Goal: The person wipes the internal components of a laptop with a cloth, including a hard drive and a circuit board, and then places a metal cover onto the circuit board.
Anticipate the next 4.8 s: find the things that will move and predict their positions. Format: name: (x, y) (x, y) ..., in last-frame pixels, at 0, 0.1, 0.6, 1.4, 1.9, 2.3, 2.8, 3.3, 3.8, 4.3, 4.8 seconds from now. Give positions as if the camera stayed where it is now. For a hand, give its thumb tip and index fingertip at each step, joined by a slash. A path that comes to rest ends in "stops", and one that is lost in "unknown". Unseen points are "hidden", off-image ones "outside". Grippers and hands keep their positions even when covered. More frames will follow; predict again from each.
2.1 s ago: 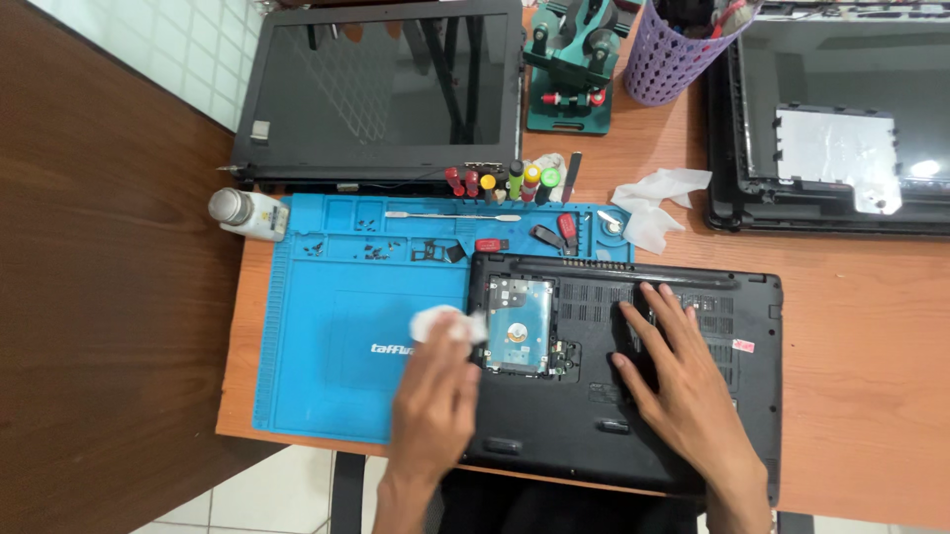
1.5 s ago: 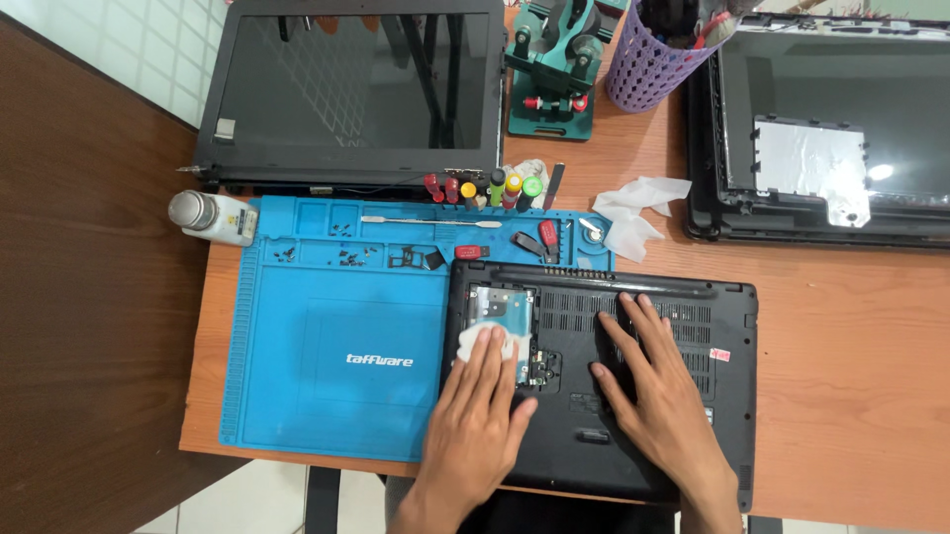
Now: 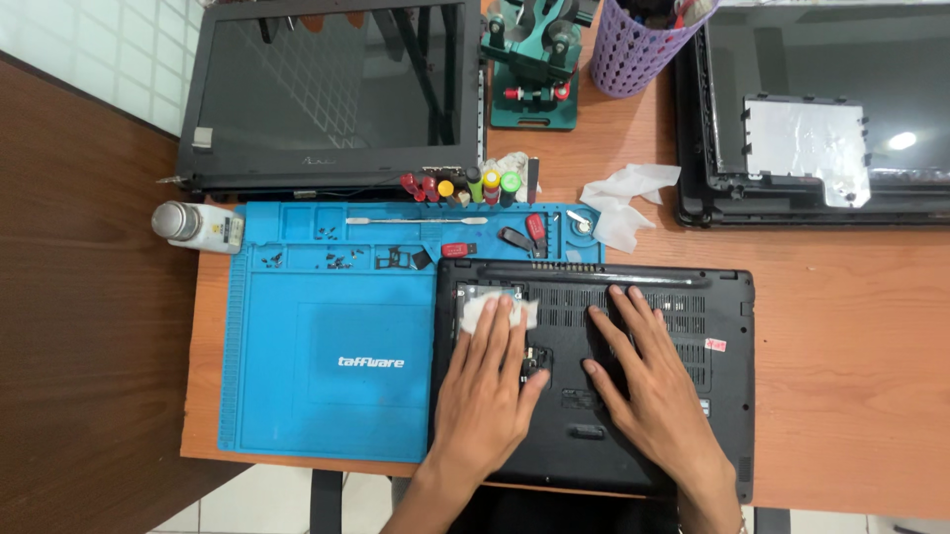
white wiping tissue: (497, 313) (499, 296) (492, 294) (488, 343) (485, 355) (473, 364) (448, 363) (445, 375) (455, 393) (439, 371) (436, 327)
left hand: (545, 373)/(517, 311) (550, 357)/(518, 297) (547, 348)/(512, 292) (524, 404)/(507, 346) (517, 409)/(506, 354) (499, 415)/(500, 368) (476, 410)/(483, 371) (471, 424)/(472, 381) (487, 442)/(481, 395) (464, 413)/(454, 361) (467, 367)/(451, 316)

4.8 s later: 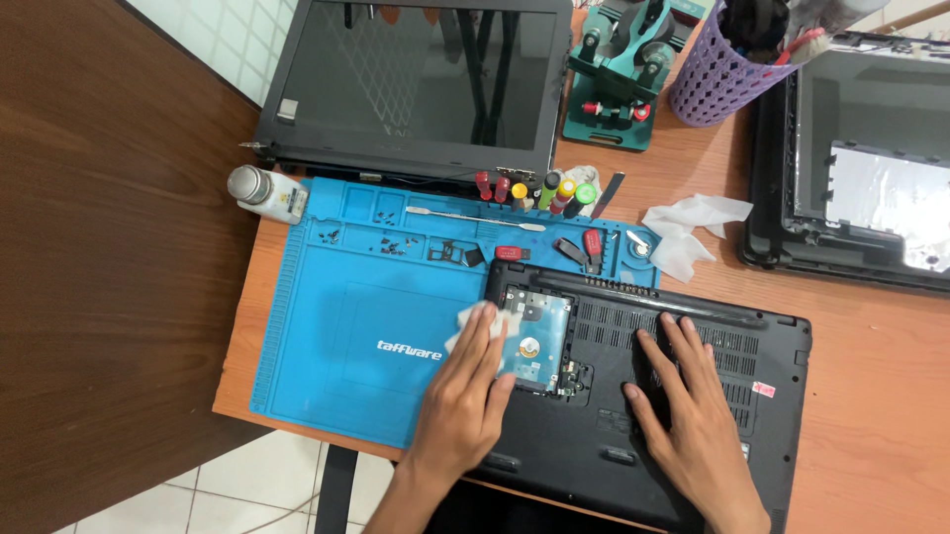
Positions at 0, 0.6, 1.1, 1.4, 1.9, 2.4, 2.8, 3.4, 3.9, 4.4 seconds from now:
white wiping tissue: (482, 326) (486, 301) (506, 267) (503, 263) (529, 272) (527, 275) (526, 272) (570, 277) (571, 283) (581, 288)
left hand: (508, 371)/(499, 318) (504, 340)/(503, 294) (536, 308)/(527, 265) (530, 302)/(518, 262) (559, 319)/(554, 279) (548, 327)/(551, 286) (547, 324)/(552, 289) (594, 331)/(598, 292) (599, 344)/(597, 305) (616, 357)/(610, 315)

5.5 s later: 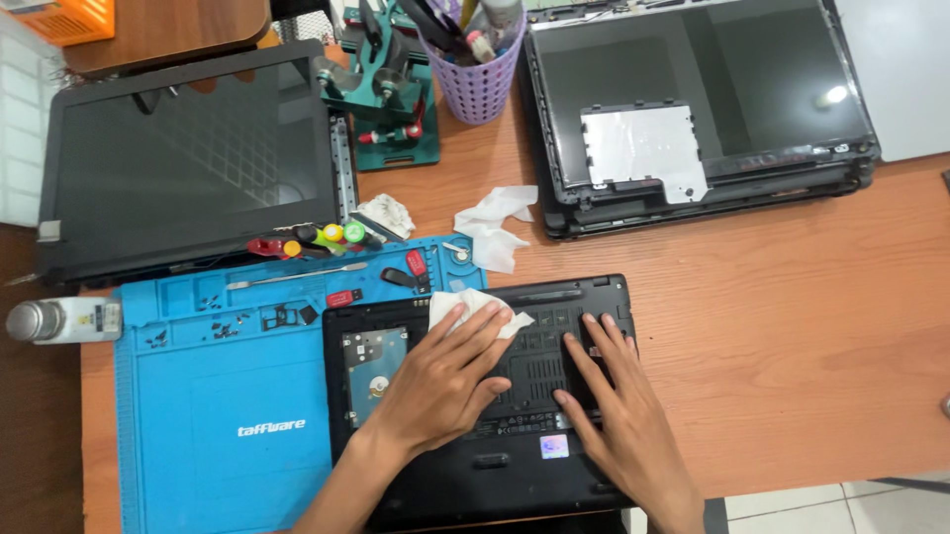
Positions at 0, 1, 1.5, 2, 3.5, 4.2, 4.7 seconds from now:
white wiping tissue: (473, 311) (496, 287) (526, 282) (549, 278) (592, 268) (546, 305) (550, 296)
left hand: (517, 383)/(514, 331) (527, 347)/(531, 305) (550, 337)/(558, 304) (569, 336)/(574, 303) (618, 326)/(630, 282) (571, 382)/(580, 331) (578, 373)/(587, 322)
right hand: (560, 396)/(569, 335) (571, 397)/(586, 333) (572, 397)/(587, 334) (572, 395)/(589, 332) (579, 403)/(600, 343) stops

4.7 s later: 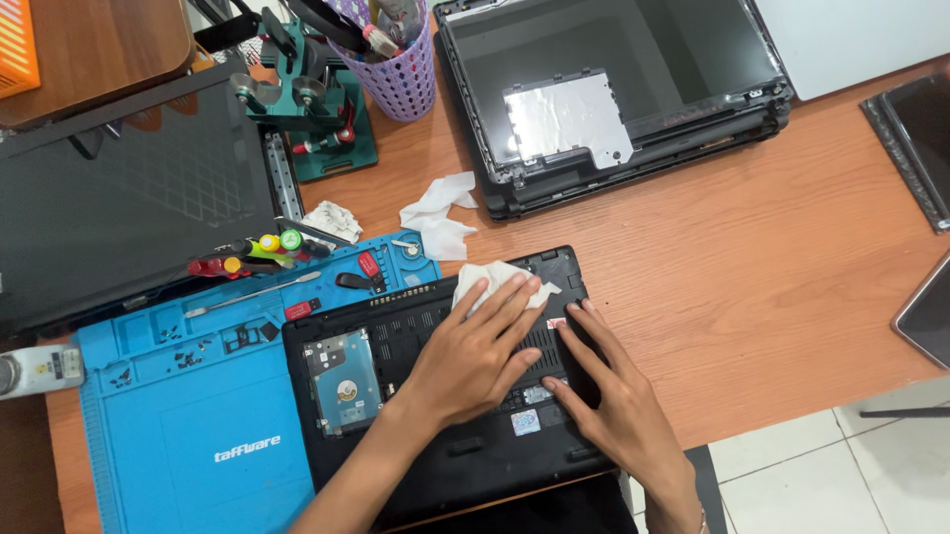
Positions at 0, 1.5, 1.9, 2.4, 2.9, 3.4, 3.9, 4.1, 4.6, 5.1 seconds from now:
white wiping tissue: (499, 285) (470, 298) (474, 300) (387, 379) (359, 360) (357, 353) (339, 356) (350, 367) (307, 359) (312, 378)
left hand: (535, 357)/(538, 305) (516, 357)/(508, 300) (524, 370)/(514, 305) (447, 432)/(419, 377) (421, 404)/(391, 354) (419, 396)/(392, 349) (410, 388)/(376, 342) (415, 404)/(385, 361) (380, 391)/(347, 345) (357, 422)/(342, 375)
right hand: (546, 385)/(558, 326) (544, 387)/(557, 326) (543, 388)/(553, 327) (499, 391)/(501, 327) (485, 394)/(485, 330) stops

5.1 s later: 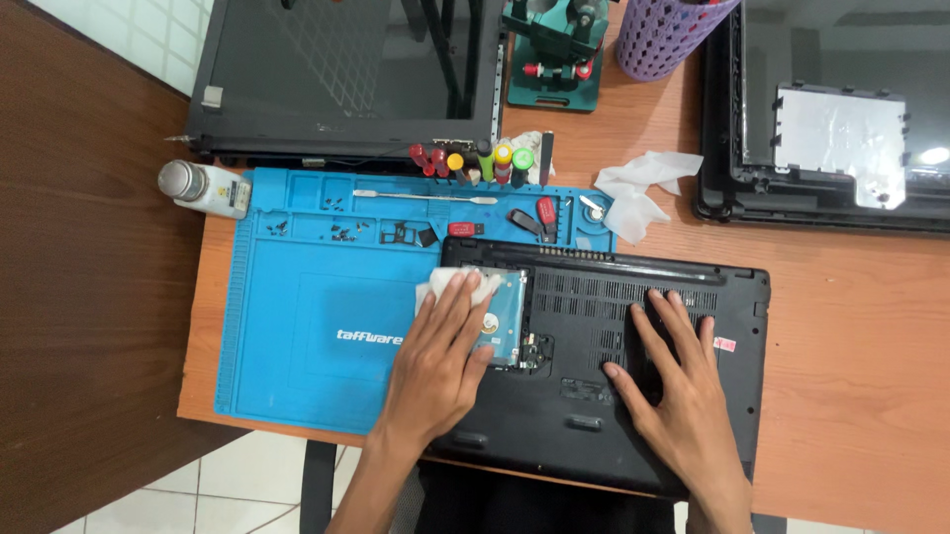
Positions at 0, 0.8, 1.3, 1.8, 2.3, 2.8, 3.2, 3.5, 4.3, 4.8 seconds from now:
white wiping tissue: (457, 289) (497, 368) (528, 398) (520, 389) (534, 375) (542, 350) (560, 348) (532, 320) (586, 350) (576, 357)
left hand: (487, 348)/(485, 298) (534, 444)/(529, 385) (521, 419)/(539, 396) (541, 427)/(548, 390) (550, 427)/(553, 385) (574, 420)/(566, 360) (593, 420)/(581, 350) (570, 392)/(556, 326) (609, 423)/(612, 358) (603, 426)/(606, 364)
right hand: (610, 369)/(635, 309) (610, 370)/(634, 308) (609, 368)/(636, 307) (609, 369)/(635, 307) (608, 368)/(634, 307) (608, 370)/(635, 308) (616, 367)/(637, 305) (629, 360)/(636, 309) (665, 366)/(649, 309) (669, 367)/(651, 312)

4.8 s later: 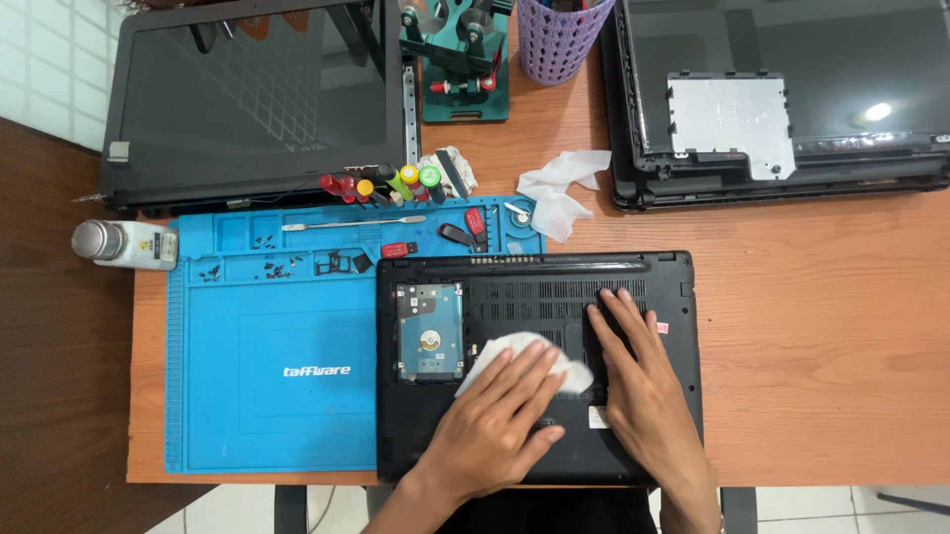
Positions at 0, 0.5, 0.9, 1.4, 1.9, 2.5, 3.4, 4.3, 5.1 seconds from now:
white wiping tissue: (525, 362) (476, 287) (408, 316) (402, 278) (398, 373) (467, 426) (440, 440) (482, 412) (492, 438)
left hand: (559, 427)/(555, 365) (525, 351)/(501, 283) (455, 369)/(423, 310) (430, 321)/(409, 272) (410, 425)/(406, 371) (507, 492)/(485, 428) (466, 476)/(464, 436) (502, 466)/(502, 431) (516, 478)/(521, 436)
right hand: (615, 360)/(590, 309) (598, 355)/(591, 307) (582, 357)/(585, 304) (578, 357)/(583, 304) stops

